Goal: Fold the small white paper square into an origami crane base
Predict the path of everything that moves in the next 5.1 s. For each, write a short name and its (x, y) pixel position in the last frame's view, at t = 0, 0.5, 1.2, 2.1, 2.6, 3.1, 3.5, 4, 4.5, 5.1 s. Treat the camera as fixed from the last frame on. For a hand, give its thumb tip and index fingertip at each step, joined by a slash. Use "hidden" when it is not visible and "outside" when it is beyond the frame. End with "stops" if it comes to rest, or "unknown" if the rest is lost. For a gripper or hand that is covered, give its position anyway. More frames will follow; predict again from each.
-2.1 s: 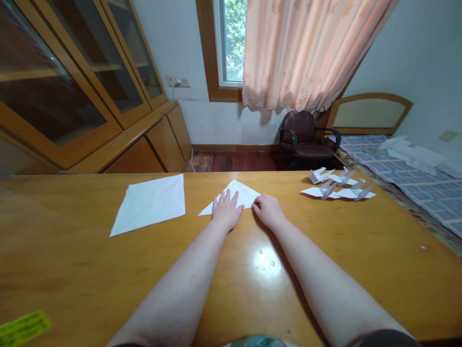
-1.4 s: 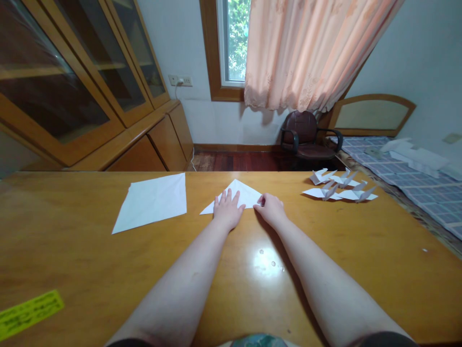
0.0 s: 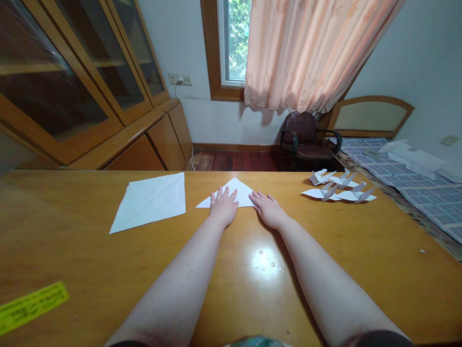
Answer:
white origami paper square: (238, 193) (234, 191) (235, 194) (235, 193) (245, 186) stops
left hand: (237, 202)/(236, 191) (244, 206)/(240, 191) (218, 199)/(208, 189) (194, 202)/(182, 186) (244, 211)/(244, 198) (241, 208)/(237, 195) (218, 197)/(209, 190) (229, 198)/(222, 185) (247, 210)/(245, 197) (244, 209)/(244, 198)
right hand: (255, 205)/(249, 195) (246, 214)/(247, 197) (247, 214)/(250, 195) (250, 208)/(255, 193) (267, 197)/(267, 188) (253, 206)/(251, 194) unknown

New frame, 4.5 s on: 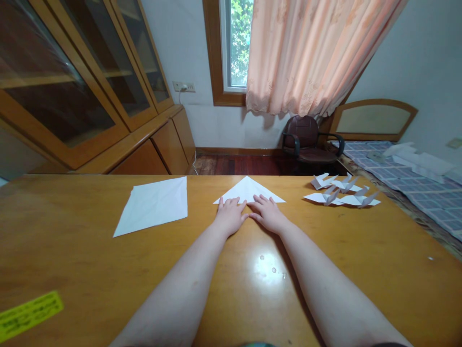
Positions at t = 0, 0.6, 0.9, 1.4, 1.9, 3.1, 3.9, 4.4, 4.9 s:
white origami paper square: (247, 191) (247, 191) (247, 191) (248, 191) (249, 195) (248, 199) (247, 199) (253, 205) (248, 200)
left hand: (249, 214)/(247, 201) (247, 213)/(246, 202) (245, 212)/(246, 202) (242, 210)/(241, 198) (238, 204)/(238, 202) (232, 202)/(227, 193) (227, 201)/(229, 194) (245, 215)/(248, 202) (246, 207)/(248, 205)
right hand: (249, 214)/(247, 204) (254, 207)/(253, 205) (259, 203)/(256, 205) (272, 203)/(268, 205) (267, 200)/(269, 195) (261, 205)/(261, 197) (262, 205)/(256, 201) (260, 207)/(255, 203) (257, 205)/(257, 201)

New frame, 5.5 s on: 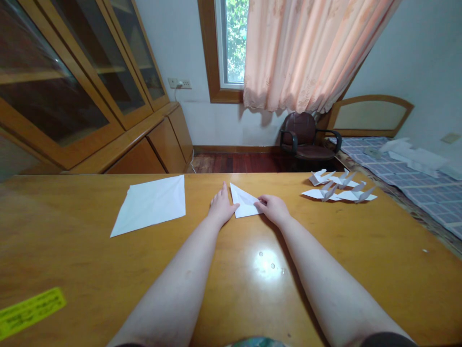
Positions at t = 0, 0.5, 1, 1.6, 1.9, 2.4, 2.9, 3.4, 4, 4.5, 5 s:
left hand: (237, 204)/(227, 184) (241, 205)/(240, 196) (246, 212)/(241, 195) (243, 206)/(239, 199) (242, 208)/(238, 198) (242, 208)/(238, 197) (242, 207)/(236, 196) (247, 213)/(234, 195) unknown
right hand: (256, 203)/(256, 202) (255, 203)/(255, 201) (248, 217)/(246, 203) (248, 216)/(244, 205) (249, 216)/(244, 204) (248, 216)/(245, 204) (249, 213)/(246, 201) (248, 212)/(250, 195) (275, 197)/(280, 186) (254, 206)/(251, 197) (253, 211)/(250, 197)

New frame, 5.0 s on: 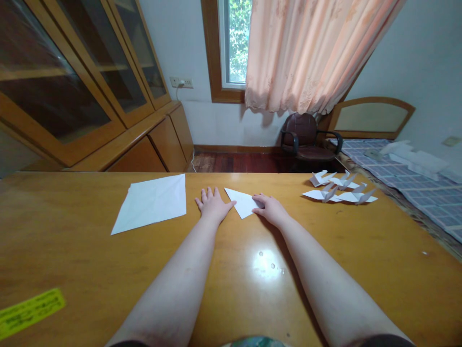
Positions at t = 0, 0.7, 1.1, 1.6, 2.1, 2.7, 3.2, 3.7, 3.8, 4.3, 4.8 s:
white origami paper square: (244, 202) (247, 205) (246, 206) (246, 206) (246, 205) (245, 204) (247, 198) (250, 194) stops
left hand: (235, 201)/(215, 188) (241, 208)/(231, 190) (228, 196)/(214, 186) (228, 195)/(217, 187) (220, 196)/(212, 186) (233, 198)/(232, 197) (239, 193)/(238, 183) (250, 218)/(255, 200) (250, 220)/(256, 201) (247, 212)/(248, 198) (239, 201)/(236, 192)
right hand: (254, 211)/(251, 197) (247, 218)/(241, 202) stops

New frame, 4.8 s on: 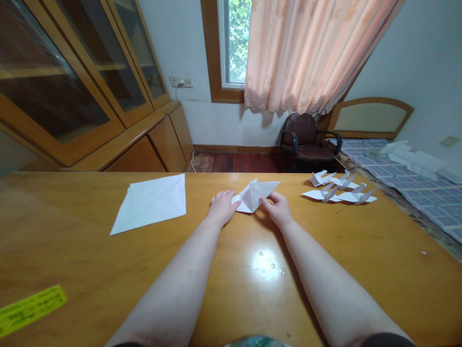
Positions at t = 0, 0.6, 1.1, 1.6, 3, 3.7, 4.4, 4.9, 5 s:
white origami paper square: (252, 196) (246, 200) (245, 200) (245, 200) (240, 197) stops
left hand: (239, 201)/(236, 192) (238, 204)/(234, 194) (238, 204)/(234, 195) (238, 204)/(233, 202) (246, 211)/(248, 201) unknown
right hand: (261, 198)/(259, 198) (269, 201)/(272, 197) (253, 208)/(248, 200) (251, 209)/(253, 195) (257, 204)/(262, 194) (269, 200)/(272, 192) (278, 195)/(278, 192) (275, 194)/(277, 192) (269, 197)/(273, 192)

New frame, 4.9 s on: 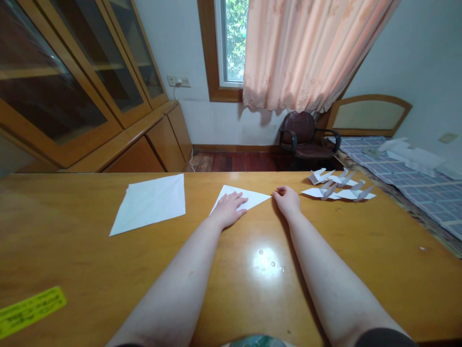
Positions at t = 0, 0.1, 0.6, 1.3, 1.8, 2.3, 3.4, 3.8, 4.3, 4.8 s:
white origami paper square: (240, 198) (240, 198) (240, 198) (231, 194) (230, 184) (247, 190) (250, 187) (250, 190) (248, 195) (250, 195)
left hand: (246, 210)/(247, 200) (246, 210)/(247, 199) (244, 208)/(247, 199) (228, 198)/(217, 184) (224, 189)/(226, 186) (250, 216)/(252, 210) (234, 201)/(228, 186) (234, 193)/(230, 182) (230, 193)/(220, 175) (236, 199)/(236, 185)
right hand: (275, 193)/(276, 191) (268, 196)/(273, 190) (268, 194)/(269, 189) (258, 200)/(258, 195) (263, 191)/(261, 193) (263, 196)/(272, 182) (258, 201)/(253, 197) (252, 210)/(245, 204) (247, 218)/(244, 203) (247, 218)/(243, 203)

